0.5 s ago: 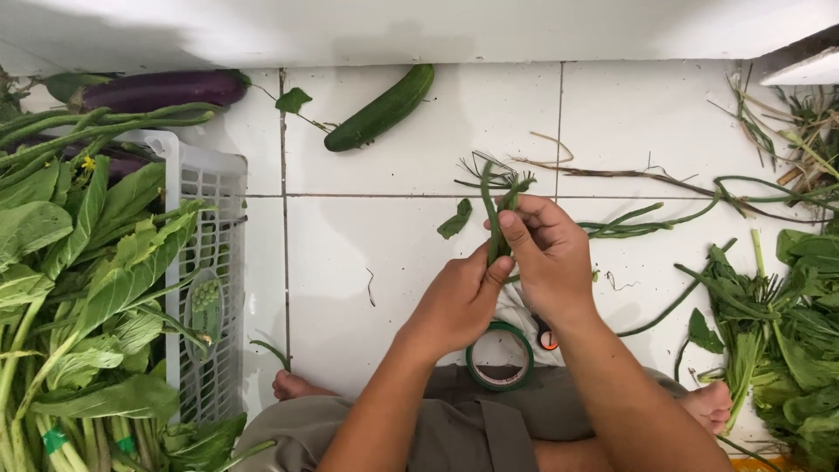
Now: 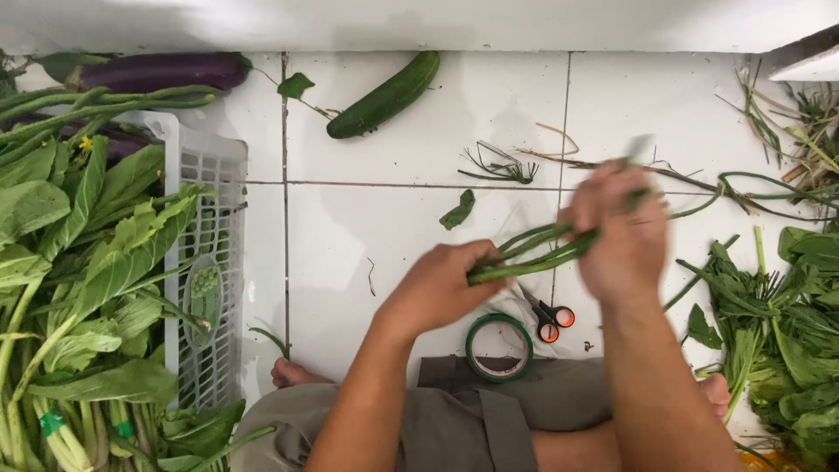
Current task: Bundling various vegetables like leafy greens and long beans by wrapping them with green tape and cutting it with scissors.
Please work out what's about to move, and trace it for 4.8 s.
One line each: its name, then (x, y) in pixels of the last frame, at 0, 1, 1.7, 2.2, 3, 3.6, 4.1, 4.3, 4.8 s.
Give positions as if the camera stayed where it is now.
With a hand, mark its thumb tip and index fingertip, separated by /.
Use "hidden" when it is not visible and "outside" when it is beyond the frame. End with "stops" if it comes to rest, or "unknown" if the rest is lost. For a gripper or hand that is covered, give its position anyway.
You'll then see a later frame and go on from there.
bunch of long beans: (544, 249) (524, 212) (456, 240) (404, 247) (388, 243) (405, 274) (399, 248) stops
green tape roll: (498, 347) (498, 347) (498, 347) (498, 347) (454, 336) (514, 305) (507, 253) (517, 241) (498, 216)
left hand: (499, 280)/(498, 271) (472, 256)/(385, 161) (524, 294)/(523, 269) (487, 264)/(491, 256) (369, 183)/(382, 165) (517, 306)/(515, 279) (493, 295)/(500, 267) (512, 309)/(516, 271) (512, 273)/(510, 263)
right hand: (622, 173)/(593, 188) (733, 163)/(713, 149) (620, 194)/(601, 191) (624, 179)/(596, 154) (457, 303)/(447, 296) (500, 264)/(487, 247) (518, 221)/(522, 205) (531, 203)/(536, 188) (514, 202)/(534, 177)

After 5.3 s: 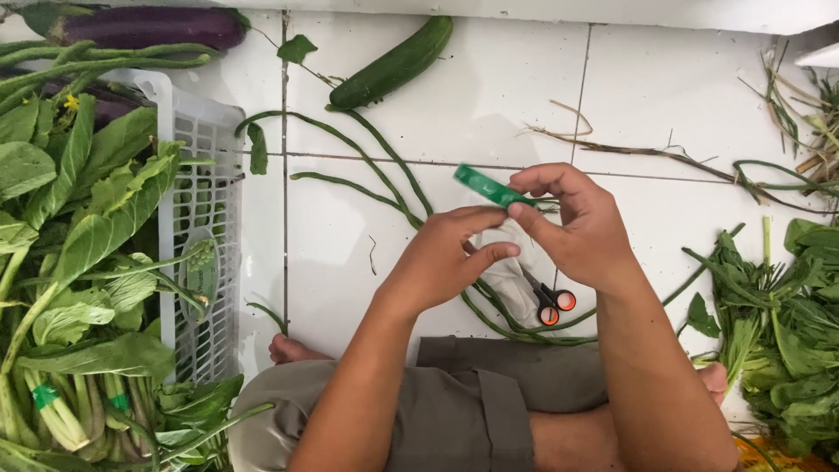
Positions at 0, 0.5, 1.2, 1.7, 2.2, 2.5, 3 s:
green tape roll: (496, 191) (528, 230) (501, 211) (492, 211) (493, 211) (494, 211) (490, 217)
left hand: (510, 242)/(509, 225) (512, 258)/(517, 248) (509, 261)/(500, 252) (501, 253)/(491, 248) (502, 256)/(490, 251) (503, 257)/(491, 252) (493, 261)/(484, 256)
right hand: (509, 207)/(513, 179) (560, 197)/(553, 173) (518, 221)/(527, 193) (512, 202)/(515, 204) (499, 229)/(508, 193) (522, 197)/(521, 186) (520, 233)/(515, 216)

